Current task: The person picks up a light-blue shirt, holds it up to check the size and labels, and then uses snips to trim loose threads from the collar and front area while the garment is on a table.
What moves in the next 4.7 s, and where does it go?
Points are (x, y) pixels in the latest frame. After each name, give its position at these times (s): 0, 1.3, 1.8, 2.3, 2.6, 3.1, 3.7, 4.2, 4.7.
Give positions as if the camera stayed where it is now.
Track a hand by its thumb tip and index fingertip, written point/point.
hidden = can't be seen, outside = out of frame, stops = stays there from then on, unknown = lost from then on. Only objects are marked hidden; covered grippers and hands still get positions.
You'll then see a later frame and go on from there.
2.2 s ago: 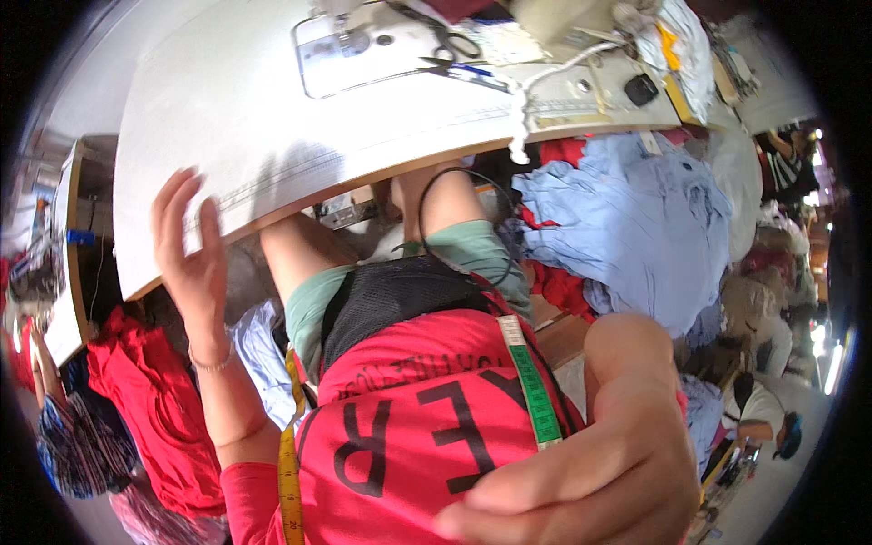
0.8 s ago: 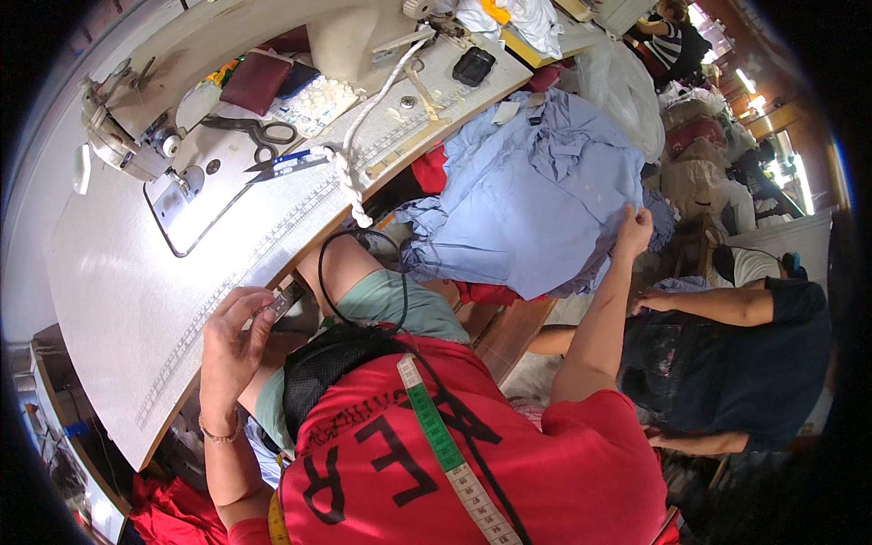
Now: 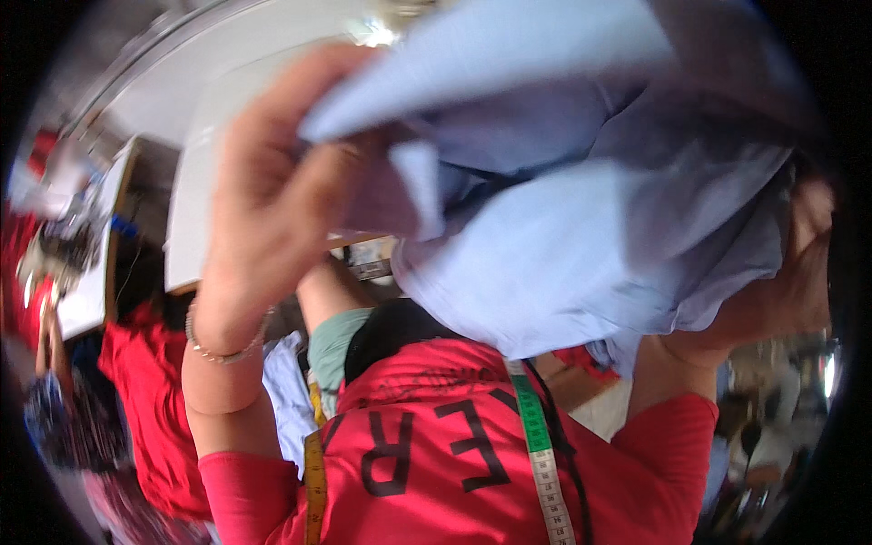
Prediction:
light-blue buttoned shirt: (572, 191) (285, 170) (289, 180) (292, 186) (297, 194) (295, 194) (297, 196) (295, 196) (287, 194)
small white sticker: hidden (261, 116) (261, 116) hidden hidden hidden hidden (267, 134) (263, 137)
left hand: (356, 136)/(374, 66) (254, 246)/(250, 230) (326, 244)/(296, 209) (302, 162)/(294, 147) (305, 165)/(296, 160) (299, 156)/(294, 159) (296, 157)/(293, 157) (288, 155)/(288, 153) (300, 167)/(298, 171)
right hand: (771, 156)/(781, 104) (393, 190)/(393, 185) (385, 232)/(362, 198) (333, 147)/(322, 131) (325, 150)/(325, 144) (317, 140)/(313, 133) (311, 146)/(307, 139) (305, 155)/(310, 155) (306, 159)/(311, 158)

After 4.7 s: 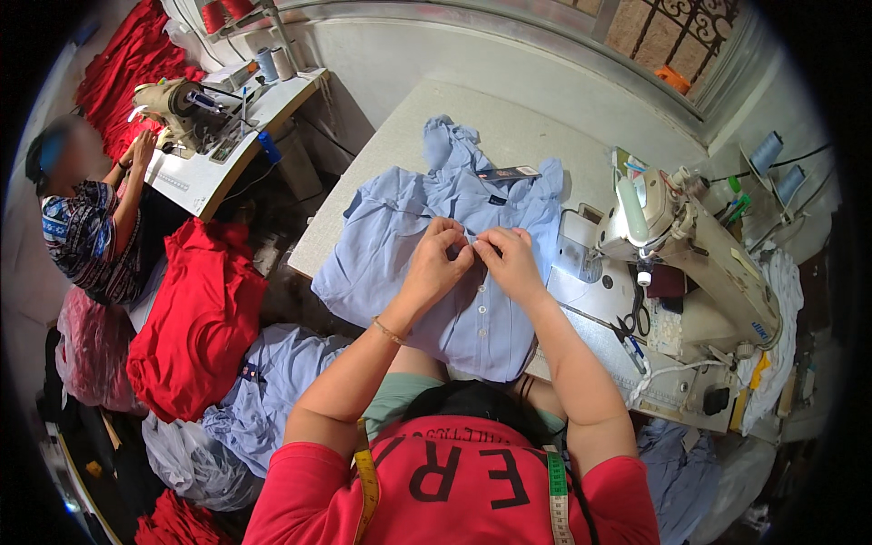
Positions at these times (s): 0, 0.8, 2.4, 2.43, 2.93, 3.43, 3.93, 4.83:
light-blue buttoned shirt: (439, 262) (438, 266) (441, 258) (441, 257) (441, 260) (440, 263) (426, 237) (465, 233)
left hand: (467, 250)/(461, 249) (321, 233)/(323, 229) (477, 332)/(477, 292) (477, 332)/(478, 292) (476, 331)/(479, 291) (475, 335)/(476, 299) (466, 332)/(454, 299) (482, 313)/(483, 292)
right hand: (476, 245)/(479, 244) (488, 238)/(488, 244) (485, 241)/(480, 215) (486, 239)/(480, 215) (485, 240)/(480, 222) (484, 231)/(488, 223) (511, 183)/(515, 170) (552, 281)/(549, 264)

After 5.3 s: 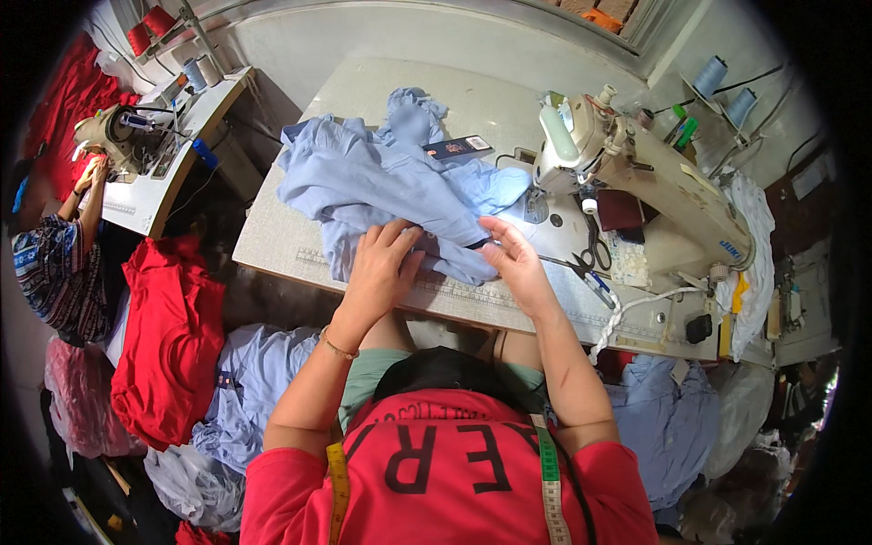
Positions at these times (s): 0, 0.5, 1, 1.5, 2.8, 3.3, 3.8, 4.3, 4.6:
light-blue buttoned shirt: (398, 191) (396, 188) (396, 188) (397, 190) (375, 193) (387, 191) (387, 202) (381, 200) (379, 199)
left hand: (417, 255)/(418, 232) (390, 238)/(383, 226) (386, 232)/(380, 221) (367, 242)/(375, 227) (461, 299)/(436, 230) (422, 251)/(416, 246) (381, 231)/(392, 227) (367, 227)/(390, 219) (386, 245)/(387, 226)
right hand: (485, 242)/(480, 223) (486, 231)/(480, 211) (466, 255)/(474, 214) (471, 244)/(474, 219) (435, 262)/(422, 226) (378, 297)/(347, 262) (434, 295)/(431, 277) (410, 264)/(420, 216) (404, 249)/(403, 203)

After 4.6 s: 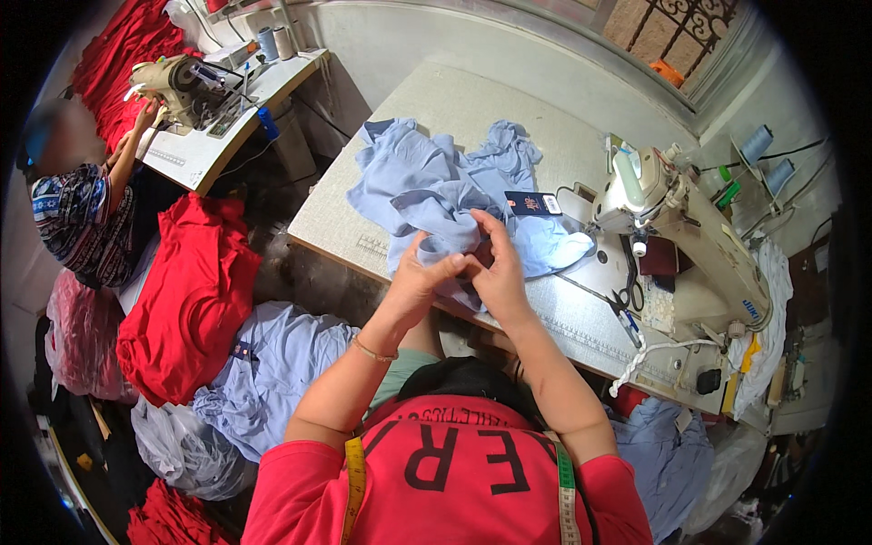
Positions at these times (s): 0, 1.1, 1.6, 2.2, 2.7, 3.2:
light-blue buttoned shirt: (452, 204) (477, 212) (475, 208) stops
thread snips: (625, 322) (613, 314) (592, 307) (527, 264) stops
left hand: (454, 249)/(454, 231) (479, 245)/(477, 234) (485, 239)/(488, 229) (489, 242)/(492, 234) (489, 242)/(492, 235) (494, 250)/(492, 234)
right hand: (465, 257)/(474, 213) (618, 325)/(618, 302) (597, 313)/(597, 306) (524, 275)/(530, 260) (526, 275)/(533, 262) (519, 271)/(523, 257)

